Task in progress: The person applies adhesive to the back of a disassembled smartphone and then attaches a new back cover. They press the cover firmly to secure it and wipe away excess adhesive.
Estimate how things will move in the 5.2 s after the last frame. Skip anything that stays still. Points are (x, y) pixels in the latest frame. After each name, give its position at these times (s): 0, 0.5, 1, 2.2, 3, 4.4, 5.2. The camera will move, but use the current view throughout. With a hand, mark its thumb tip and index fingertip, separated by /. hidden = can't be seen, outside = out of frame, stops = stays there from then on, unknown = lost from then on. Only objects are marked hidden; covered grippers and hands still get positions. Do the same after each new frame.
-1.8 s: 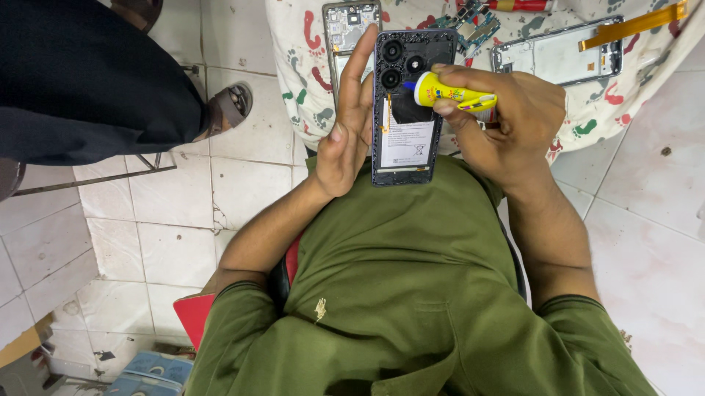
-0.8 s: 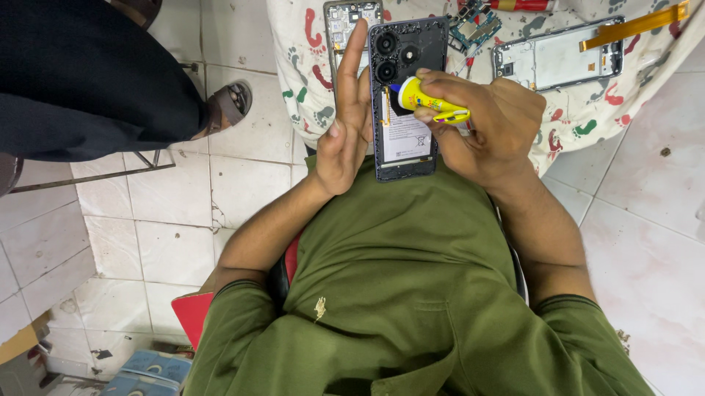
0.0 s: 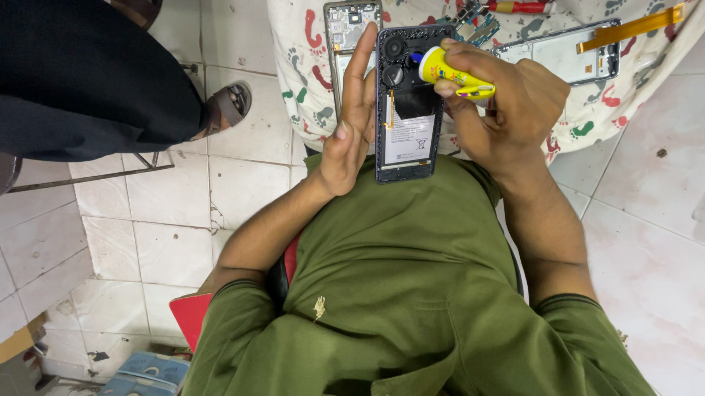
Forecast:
dark smartphone with exposed battery: (411, 106) (408, 105) (410, 107) (359, 72) (375, 114) (215, 57) (85, 77)
yellow glue tube: (452, 74) (466, 72) (456, 68) outside stops
left hand: (345, 124)/(365, 36) (338, 125)/(361, 33) (337, 123)/(362, 35) (262, 88)/outside (301, 68)/(386, 47) (144, 75)/outside (15, 103)/(2, 18)
right hand: (446, 76)/(458, 57) (455, 78)/(472, 63) (451, 71)/(466, 52) (415, 17)/outside (464, 54)/outside (464, 99)/(466, 52) (466, 95)/(468, 46)

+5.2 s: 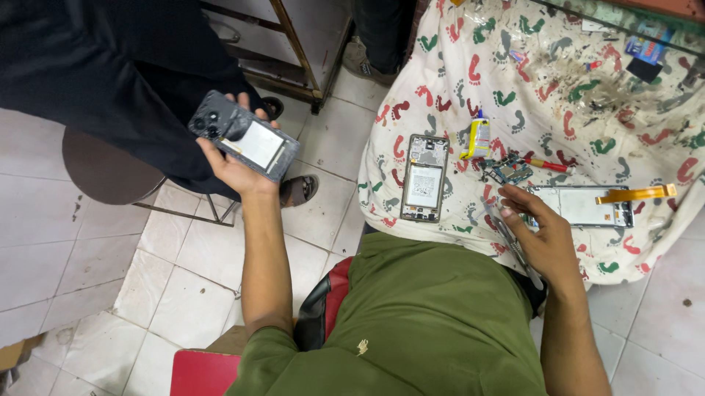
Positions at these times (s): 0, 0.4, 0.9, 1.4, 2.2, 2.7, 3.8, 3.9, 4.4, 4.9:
dark smartphone with exposed battery: (245, 136) (443, 159) (471, 184) (466, 178) (482, 210) (498, 248) (496, 274) (496, 271) (494, 255) (441, 188)
left hand: (197, 137)/(225, 95) (397, 115)/(466, 105) (426, 132)/(485, 114) (420, 136)/(502, 130) (439, 153)/(518, 148) (442, 173)/(519, 142) (437, 201)/(523, 171) (437, 197)/(521, 172) (445, 178)/(515, 161) (403, 141)/(467, 142)
right hand: (499, 206)/(502, 179) (497, 224)/(481, 192) (489, 248)/(485, 210) (486, 247)/(475, 211) (528, 248)/(453, 221) (556, 306)/(466, 261) (548, 337)/(464, 282) (547, 336)/(465, 280) (542, 305)/(470, 263) (549, 246)/(509, 195)

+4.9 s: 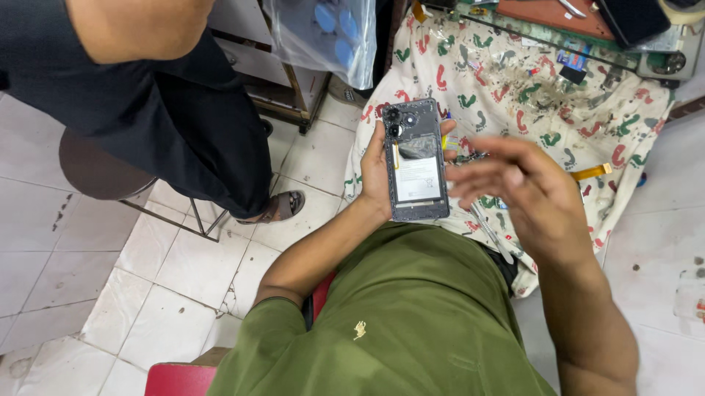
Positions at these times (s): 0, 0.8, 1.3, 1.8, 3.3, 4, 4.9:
dark smartphone with exposed battery: (416, 161) (426, 180) (433, 209) (430, 210) (429, 201) (434, 212) (434, 212)
blue phone back cover: (325, 17) (529, 88) (466, 174) (456, 179) (458, 164) (473, 173) (475, 175)
clear plastic sleeve: (325, 35) (525, 94) (467, 180) (460, 185) (461, 163) (477, 166) (479, 163)
left hand: (380, 122)/(435, 117) (411, 135)/(432, 123) (443, 167)/(455, 176) (454, 172)/(457, 173) (426, 151)/(432, 180) (446, 176)/(453, 191) (448, 175)/(462, 184)
right hand: (507, 170)/(472, 141) (524, 115)/(527, 92) (498, 190)/(519, 156) (485, 184)/(498, 180) (495, 186)/(505, 160) (458, 212)/(502, 153) (461, 214)/(502, 158)

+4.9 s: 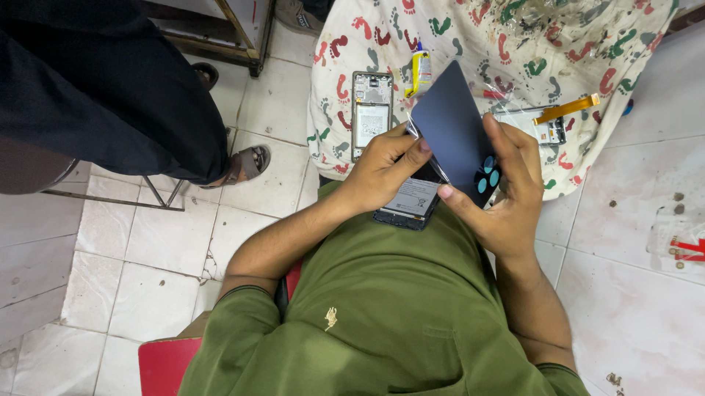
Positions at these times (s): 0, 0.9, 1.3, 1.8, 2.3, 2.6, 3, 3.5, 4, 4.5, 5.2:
dark smartphone with exposed battery: (411, 187) (429, 173) (412, 156) (428, 164) (408, 174) (408, 165) (419, 162) (396, 140) (377, 127) (371, 128) (374, 92)
blue phone back cover: (457, 134) (619, 141) (663, 146) (519, 134) (444, 161) (453, 133) (463, 158) (469, 148) (469, 163) (435, 159) (415, 141)
clear plastic sleeve: (460, 130) (474, 151) (428, 87) (464, 93) (513, 101) (513, 101) hidden hidden hidden hidden hidden
left hand: (425, 145)/(442, 152) (440, 156)/(454, 163) (387, 102)/(416, 127) (414, 122)/(444, 136) (382, 101)/(421, 119) (376, 100)/(413, 111) (398, 108)/(446, 141) (369, 87)/(390, 82) (378, 115)/(359, 79) (372, 116)/(350, 86) (380, 109)/(417, 115)
right hand: (441, 189)/(488, 121) (624, 197)/(599, 131) (696, 196)/(678, 125) (586, 150)/(493, 111) (515, 128)/(440, 139) (521, 119)/(505, 83) (497, 83)/(494, 72) (511, 75)/(505, 71) (512, 108)/(510, 100) (453, 104)/(450, 98) (423, 84)/(422, 80)

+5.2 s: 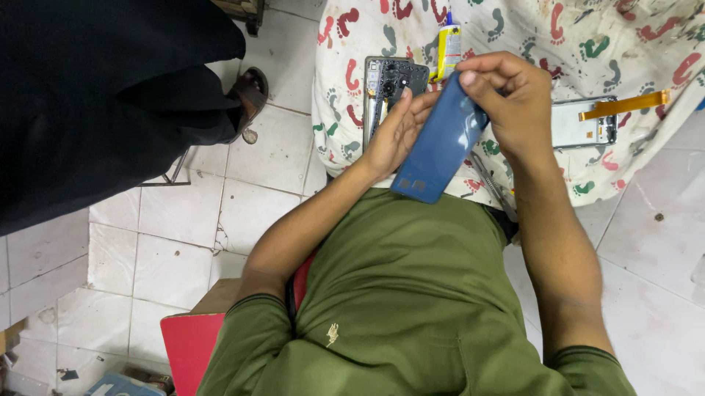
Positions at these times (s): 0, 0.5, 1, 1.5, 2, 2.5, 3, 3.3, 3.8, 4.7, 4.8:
blue phone back cover: (443, 137) (422, 125) (424, 126) (423, 128) (421, 129) (421, 130) (422, 132) (422, 132) (421, 132) stops
left hand: (403, 91)/(449, 94) (393, 89)/(452, 117) (401, 90)/(448, 114) (405, 93)/(449, 111) (405, 93)/(449, 112) (408, 95)/(450, 114) (411, 96)/(453, 117) (411, 96)/(453, 120) (411, 96)/(452, 122) (405, 94)/(447, 116) (404, 93)/(446, 117)
right hand: (461, 73)/(460, 63) (436, 72)/(437, 56) (430, 85)/(432, 73) (435, 87)/(436, 72) (435, 85)/(436, 76) (431, 83)/(436, 74) (430, 82)/(438, 72) (433, 81)/(440, 72) (436, 84)/(436, 78) (430, 95)/(432, 70) (430, 95)/(431, 72)

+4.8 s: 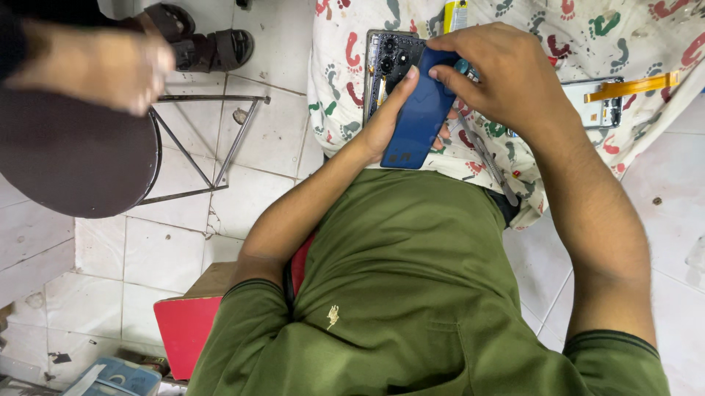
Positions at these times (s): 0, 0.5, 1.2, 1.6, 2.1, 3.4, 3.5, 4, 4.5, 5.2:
left hand: (408, 70)/(451, 96) (405, 68)/(449, 91) (403, 72)/(447, 100) (403, 73)/(442, 109) (407, 74)/(450, 102) (415, 73)/(455, 103) (415, 74)/(456, 102) (408, 71)/(450, 93) (405, 79)/(444, 97) (403, 81)/(440, 102)
right hand: (436, 72)/(438, 46) (443, 65)/(445, 57) (447, 101)/(447, 92) (446, 103)/(445, 93) (457, 102)/(452, 98) (457, 82)/(457, 76) (459, 74)/(460, 65) (451, 79)/(456, 72) (445, 80)/(450, 88) (443, 91)/(450, 102)

